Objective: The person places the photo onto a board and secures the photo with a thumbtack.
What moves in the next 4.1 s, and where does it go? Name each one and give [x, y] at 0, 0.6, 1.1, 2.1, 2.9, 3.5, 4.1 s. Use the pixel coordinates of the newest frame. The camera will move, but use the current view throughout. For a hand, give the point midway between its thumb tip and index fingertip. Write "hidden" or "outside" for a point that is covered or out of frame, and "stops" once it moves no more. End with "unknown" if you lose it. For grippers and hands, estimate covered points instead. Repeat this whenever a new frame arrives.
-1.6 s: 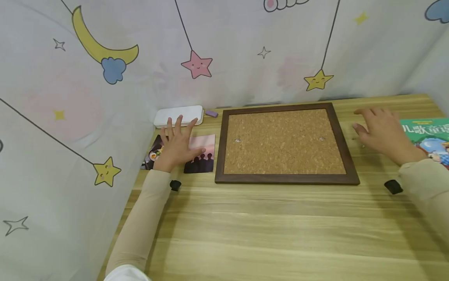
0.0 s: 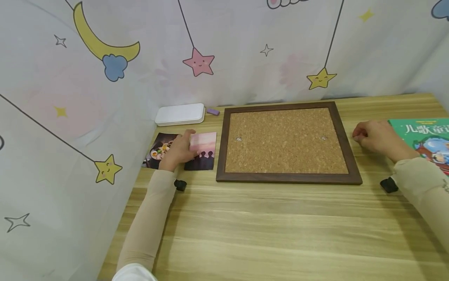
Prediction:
pink sunset silhouette photo: [202, 151] [202, 151] [202, 151] [199, 139] [227, 129] [254, 128] [274, 130]
small clear thumbtack: [354, 138] [354, 137] [354, 137] [356, 129] [351, 126] [348, 126] [347, 127]
left hand: [194, 140] [192, 141] [192, 141] [187, 127] [213, 118] [239, 117] [260, 119]
right hand: [349, 136] [350, 136] [349, 134] [350, 130] [345, 126] stops

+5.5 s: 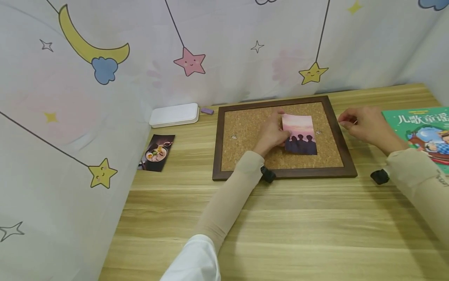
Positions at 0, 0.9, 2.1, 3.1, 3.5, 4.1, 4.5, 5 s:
small clear thumbtack: [340, 123] [336, 123] [304, 118] [296, 121] stops
right hand: [334, 123] [330, 123] [299, 117] [291, 121] stops

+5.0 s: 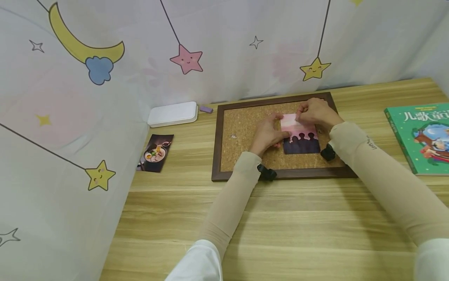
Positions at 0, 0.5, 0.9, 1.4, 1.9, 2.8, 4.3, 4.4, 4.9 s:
dark ramen bowl photo: [155, 153] [155, 153] [155, 153] [155, 153] [154, 150] [159, 152] [171, 151] [172, 150] [179, 142]
small clear thumbtack: hidden hidden hidden hidden [362, 136] [362, 136] [355, 128] [353, 125] [349, 121]
left hand: [282, 125] [281, 124] [269, 117] [215, 125] [172, 135] [155, 146] [161, 144] [161, 143] [165, 134]
right hand: [294, 118] [293, 119] [294, 118] [306, 120] [319, 121] [353, 132] [349, 126] [347, 125] [343, 121]

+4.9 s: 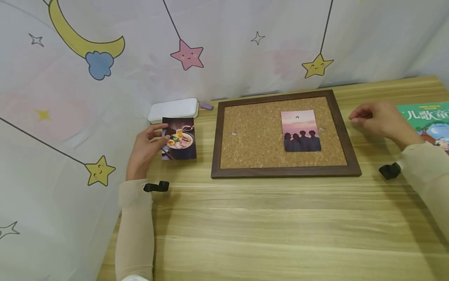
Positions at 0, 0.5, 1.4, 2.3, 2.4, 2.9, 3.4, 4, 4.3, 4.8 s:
dark ramen bowl photo: [179, 139] [189, 133] [227, 130] [249, 132] stops
small clear thumbtack: [351, 119] [344, 114] [319, 110] [304, 113] [303, 113] [303, 114] [302, 115] [299, 117] [297, 116] [292, 111]
left hand: [165, 130] [177, 125] [216, 123] [238, 125] [238, 126] [238, 125] [241, 130] stops
right hand: [345, 119] [337, 114] [313, 111] [299, 114] [299, 114] [298, 115] [297, 116] [295, 117] [292, 116] [287, 112]

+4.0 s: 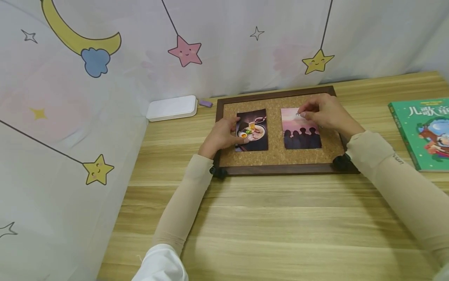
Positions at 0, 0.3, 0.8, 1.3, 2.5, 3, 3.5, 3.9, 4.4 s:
small clear thumbtack: [299, 114] [297, 113] [292, 108] [282, 108] [252, 116] stops
right hand: [295, 114] [292, 114] [287, 109] [276, 108] [247, 117] stops

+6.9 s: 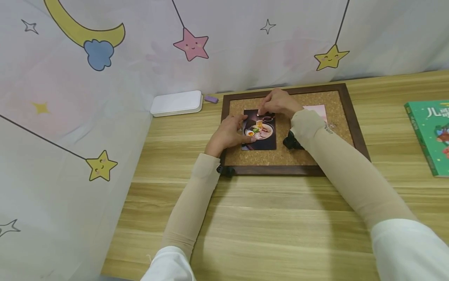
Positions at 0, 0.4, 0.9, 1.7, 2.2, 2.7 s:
right hand: [255, 113] [256, 113] [256, 113] [254, 114] [255, 111] [272, 98]

